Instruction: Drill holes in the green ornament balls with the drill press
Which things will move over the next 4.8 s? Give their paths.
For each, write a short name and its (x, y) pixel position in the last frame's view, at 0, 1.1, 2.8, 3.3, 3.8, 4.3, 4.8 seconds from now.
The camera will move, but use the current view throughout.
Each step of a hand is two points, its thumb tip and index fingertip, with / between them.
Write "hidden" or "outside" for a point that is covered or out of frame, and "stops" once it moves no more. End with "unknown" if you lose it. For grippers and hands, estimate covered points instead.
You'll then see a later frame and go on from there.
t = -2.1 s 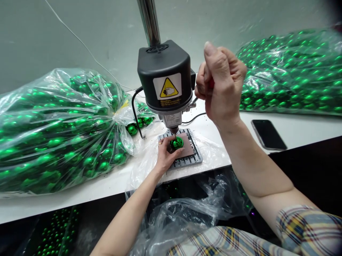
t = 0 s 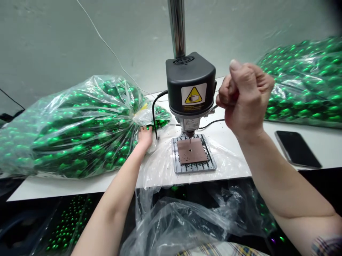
drill press feed lever with red knob: (222, 102) (226, 100) (221, 120) (225, 103) stops
shiny green ornament ball: hidden (182, 140) (193, 146) (190, 147) hidden hidden hidden
left hand: (151, 134)/(153, 130) (182, 143)/(177, 135) (196, 152)/(190, 139) (195, 151)/(187, 141) (168, 152)/(169, 154) (158, 129)/(159, 123) (149, 140)/(151, 134)
right hand: (232, 60)/(235, 95) (238, 58)/(235, 92) (222, 133)/(237, 144) (237, 54)/(235, 99) (235, 59)/(236, 97) (231, 63)/(234, 97) (237, 61)/(235, 98)

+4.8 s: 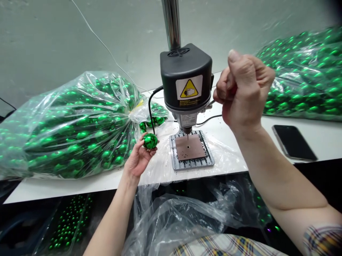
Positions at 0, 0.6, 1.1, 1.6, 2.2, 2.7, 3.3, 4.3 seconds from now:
drill press feed lever with red knob: (220, 96) (224, 94) (225, 95) (226, 95) (223, 105) (222, 105) (222, 105) (219, 92)
shiny green ornament ball: (150, 142) (175, 142) (182, 141) (188, 143) (189, 144) (189, 144) (188, 144) hidden
left hand: (145, 138)/(148, 132) (173, 138)/(174, 137) (185, 145)/(177, 136) (193, 147)/(186, 137) (195, 148)/(186, 138) (195, 148)/(186, 138) (195, 148)/(186, 138) (155, 124)/(155, 120)
right hand: (235, 49)/(233, 91) (239, 45)/(234, 87) (234, 50)/(233, 88) (236, 48)/(235, 87) (234, 75)/(235, 111) unknown

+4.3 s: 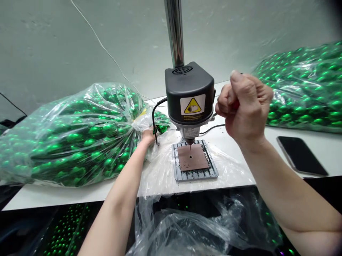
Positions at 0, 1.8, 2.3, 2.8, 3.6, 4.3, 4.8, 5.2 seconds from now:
drill press feed lever with red knob: (222, 109) (225, 122) (222, 130) (225, 121) (220, 109) (225, 110) (227, 110) (225, 112)
shiny green ornament ball: hidden hidden hidden hidden hidden (178, 152) (189, 150) (192, 153)
left hand: (158, 133)/(158, 129) (198, 160)/(190, 146) (198, 159)/(190, 146) (197, 158)/(189, 146) (159, 132)/(158, 128) (181, 153)/(176, 143) (192, 156)/(185, 143) (197, 160)/(190, 146)
right hand: (232, 73)/(234, 106) (234, 109)/(238, 137) (223, 139)/(240, 152) (234, 104)/(238, 133) (231, 74)/(236, 106) (242, 70)/(235, 104) (240, 71)/(237, 103) (240, 74)/(236, 104)

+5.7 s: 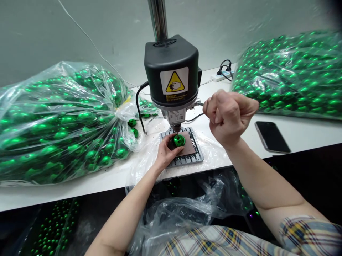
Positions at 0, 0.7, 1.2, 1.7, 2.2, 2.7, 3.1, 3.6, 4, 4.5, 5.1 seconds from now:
drill press feed lever with red knob: (207, 106) (205, 115) (208, 89) (206, 88) (208, 88) (213, 87) (212, 86) (211, 87) (208, 102) (207, 109) (210, 96)
shiny green ornament ball: (179, 142) (179, 141) (178, 173) hidden hidden hidden hidden hidden hidden hidden hidden
shiny green ornament ball: hidden hidden hidden hidden (144, 145) (172, 142) (175, 140) (178, 141) stops
left hand: (184, 147)/(177, 135) (184, 147)/(177, 135) (182, 178)/(177, 162) (145, 126)/(145, 122) (140, 144)/(143, 138) (177, 148)/(169, 136) (180, 145)/(175, 134) (183, 146)/(177, 134) stops
right hand: (216, 94)/(221, 123) (203, 130)/(219, 140) (219, 22)/(219, 78) (219, 29)/(219, 80) (221, 28)/(222, 79) (223, 29)/(220, 77) (220, 33)/(220, 77) (220, 30)/(218, 76) (218, 78)/(220, 113) (211, 109)/(224, 128) (222, 56)/(220, 103)

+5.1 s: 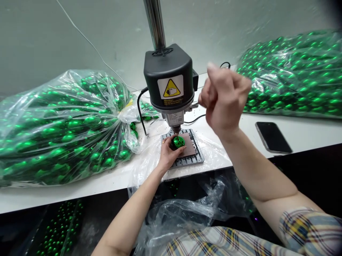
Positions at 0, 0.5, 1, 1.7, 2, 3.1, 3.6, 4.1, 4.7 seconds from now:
drill press feed lever with red knob: (204, 100) (201, 89) (202, 88) (203, 87) (203, 87) (203, 101) (204, 104) (203, 112) (203, 109)
shiny green ornament ball: hidden hidden (135, 132) (159, 142) (164, 142) (177, 142) (179, 143) (179, 143) (179, 135)
left hand: (184, 147)/(177, 136) (148, 146)/(150, 141) (139, 134)/(139, 129) (155, 137)/(158, 135) (163, 141)/(163, 138) (183, 147)/(176, 136) (185, 148)/(178, 136) (185, 148)/(178, 136) (143, 164)/(133, 176)
right hand: (212, 66)/(215, 105) (201, 49)/(209, 76) (199, 43)/(209, 76) (210, 31)/(208, 74) (205, 35)/(209, 75) (207, 65)/(215, 101) (210, 74)/(217, 108) (209, 115)/(219, 131) (208, 99)/(217, 122)

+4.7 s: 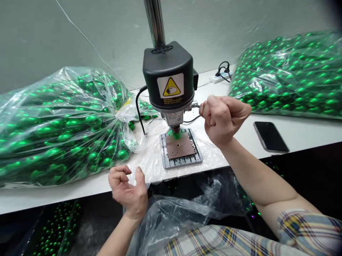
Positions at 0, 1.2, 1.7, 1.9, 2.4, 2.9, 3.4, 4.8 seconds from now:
drill press feed lever with red knob: (204, 108) (211, 97) (209, 104) stops
right hand: (209, 98)/(217, 122) (205, 98)/(223, 120) (206, 99)/(217, 123) (207, 98)/(215, 124) stops

